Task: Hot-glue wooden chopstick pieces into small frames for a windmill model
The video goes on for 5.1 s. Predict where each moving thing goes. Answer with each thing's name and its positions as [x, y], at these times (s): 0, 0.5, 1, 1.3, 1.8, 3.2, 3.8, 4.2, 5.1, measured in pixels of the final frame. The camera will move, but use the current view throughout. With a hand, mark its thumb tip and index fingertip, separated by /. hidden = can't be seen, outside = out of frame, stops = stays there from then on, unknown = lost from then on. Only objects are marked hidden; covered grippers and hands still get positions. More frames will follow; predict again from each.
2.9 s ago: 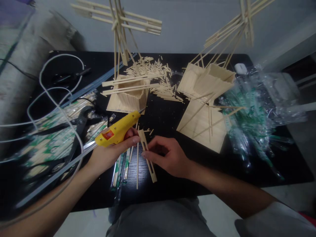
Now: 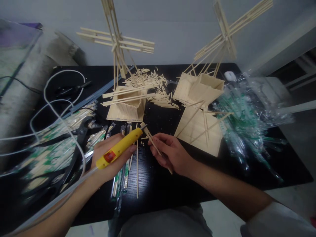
yellow hot glue gun: [120, 148] [125, 148] [128, 149] [125, 148] [123, 147] [128, 151] [123, 146] [124, 147] [112, 138]
narrow wooden chopstick frame: [157, 149] [158, 149] [158, 149] [159, 149] [160, 149] [158, 149] [159, 149] [158, 149] [147, 157]
left hand: [135, 146]/[128, 154] [135, 147]/[127, 155] [137, 146]/[128, 154] [137, 146]/[130, 153] [136, 145]/[129, 153] [139, 147]/[129, 155] [137, 145]/[127, 154] [134, 144]/[126, 153] [138, 147]/[122, 144]
right hand: [152, 137]/[149, 145] [151, 138]/[150, 146] [151, 139]/[151, 146] [151, 140]/[150, 146] [149, 140]/[150, 146] [150, 138]/[151, 146] [151, 137]/[151, 146] [152, 137]/[152, 147] [141, 157]/[145, 160]

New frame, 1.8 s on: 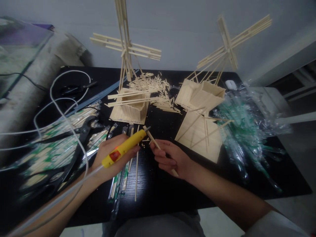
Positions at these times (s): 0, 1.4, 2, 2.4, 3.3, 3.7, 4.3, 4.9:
yellow hot glue gun: [124, 147] [130, 152] [124, 147] [126, 147] [115, 138] [110, 135] [100, 128] [104, 131]
narrow wooden chopstick frame: [161, 151] [160, 152] [160, 151] [160, 151] [148, 159] [150, 159] [151, 159] [153, 158]
left hand: [138, 147]/[130, 154] [140, 149]/[130, 156] [139, 146]/[128, 155] [136, 145]/[127, 153] [140, 149]/[124, 144] [135, 145]/[124, 141] [123, 131]/[111, 135] [129, 139]/[116, 140]
right hand: [151, 143]/[152, 148] [153, 140]/[153, 149] [153, 139]/[152, 148] [154, 139]/[153, 150] [142, 158]/[146, 162] [143, 157]/[146, 161] [144, 156]/[146, 161] [146, 153]/[147, 159]

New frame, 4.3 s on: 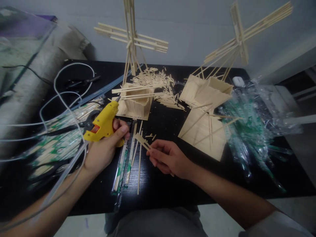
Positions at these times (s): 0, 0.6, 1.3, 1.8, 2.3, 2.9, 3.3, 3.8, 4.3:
yellow hot glue gun: [104, 122] [107, 125] [117, 129] stops
left hand: [126, 126]/[115, 129] [133, 134]/[120, 134] [141, 135]/[128, 136] [140, 134]/[129, 135] [139, 134]/[129, 135] [140, 135]/[129, 136] [140, 135]/[128, 135] [140, 138]/[129, 135] [139, 138]/[128, 135]
right hand: [147, 151]/[148, 156] [149, 148]/[150, 154] [147, 148]/[151, 154] [146, 147]/[150, 152] [149, 142]/[152, 148] [146, 147]/[151, 152] stops

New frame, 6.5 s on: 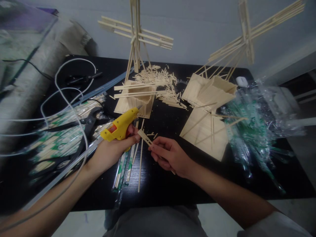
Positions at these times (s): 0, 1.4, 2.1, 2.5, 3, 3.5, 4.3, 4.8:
yellow hot glue gun: [120, 126] [114, 120] [117, 122] [118, 123] [119, 123] [116, 123] stops
left hand: [141, 136]/[132, 134] [133, 129]/[124, 126] [140, 133]/[130, 130] [141, 136]/[130, 130] [141, 135]/[130, 132] [139, 132]/[129, 129] stops

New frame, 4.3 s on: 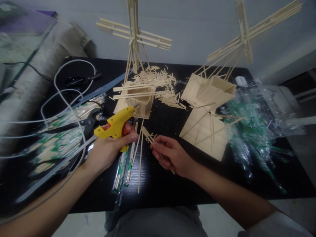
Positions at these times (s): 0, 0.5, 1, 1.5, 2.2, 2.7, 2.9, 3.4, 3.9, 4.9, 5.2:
yellow hot glue gun: [116, 124] [115, 124] [118, 126] [119, 130] [116, 132] [119, 133] [119, 133] [118, 130] [118, 131] [122, 133] [127, 140]
narrow wooden chopstick frame: [159, 151] [158, 152] [159, 153] [155, 154] [154, 155] [155, 156] [155, 156] [158, 153] [157, 155] [159, 153] [165, 147]
left hand: [139, 134]/[129, 131] [138, 133]/[128, 132] [141, 133]/[132, 134] [144, 140]/[131, 138] [143, 137]/[130, 140] [145, 142]/[130, 139] [145, 142]/[130, 138] [141, 134]/[132, 139] [143, 139]/[131, 140] [141, 137]/[134, 137] [139, 144]/[136, 144]
right hand: [150, 143]/[154, 149] [150, 144]/[153, 151] [151, 145]/[152, 153] [149, 148]/[150, 160] [149, 150]/[150, 162] [149, 150]/[150, 161] [149, 150]/[151, 161] [152, 146]/[155, 157] [151, 145]/[152, 158] [153, 141]/[154, 154] [156, 133]/[160, 148]

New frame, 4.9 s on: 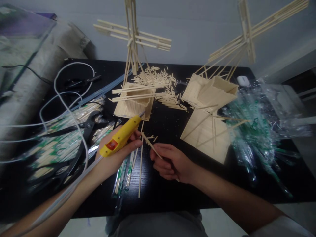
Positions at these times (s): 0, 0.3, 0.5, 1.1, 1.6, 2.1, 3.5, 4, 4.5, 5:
yellow hot glue gun: [121, 136] [126, 143] [131, 145] [133, 144] [135, 147] [116, 132] [124, 140] [126, 142] stops
narrow wooden chopstick frame: [160, 157] [166, 150] [166, 149] [166, 148] [165, 150] [163, 153] [161, 148] stops
left hand: [141, 140]/[134, 140] [139, 148]/[136, 148] [145, 148]/[138, 149] [143, 145]/[133, 152] [143, 144]/[130, 153] [130, 130]/[129, 139] [140, 141]/[129, 151] [141, 144]/[131, 152] [141, 142]/[128, 153] [141, 141]/[128, 152]
right hand: [153, 145]/[155, 158] [157, 136]/[160, 152] [157, 136]/[162, 152] [158, 135]/[162, 152] [158, 136]/[162, 152] [157, 142]/[161, 156] [157, 140]/[155, 148] [156, 140]/[155, 149] stops

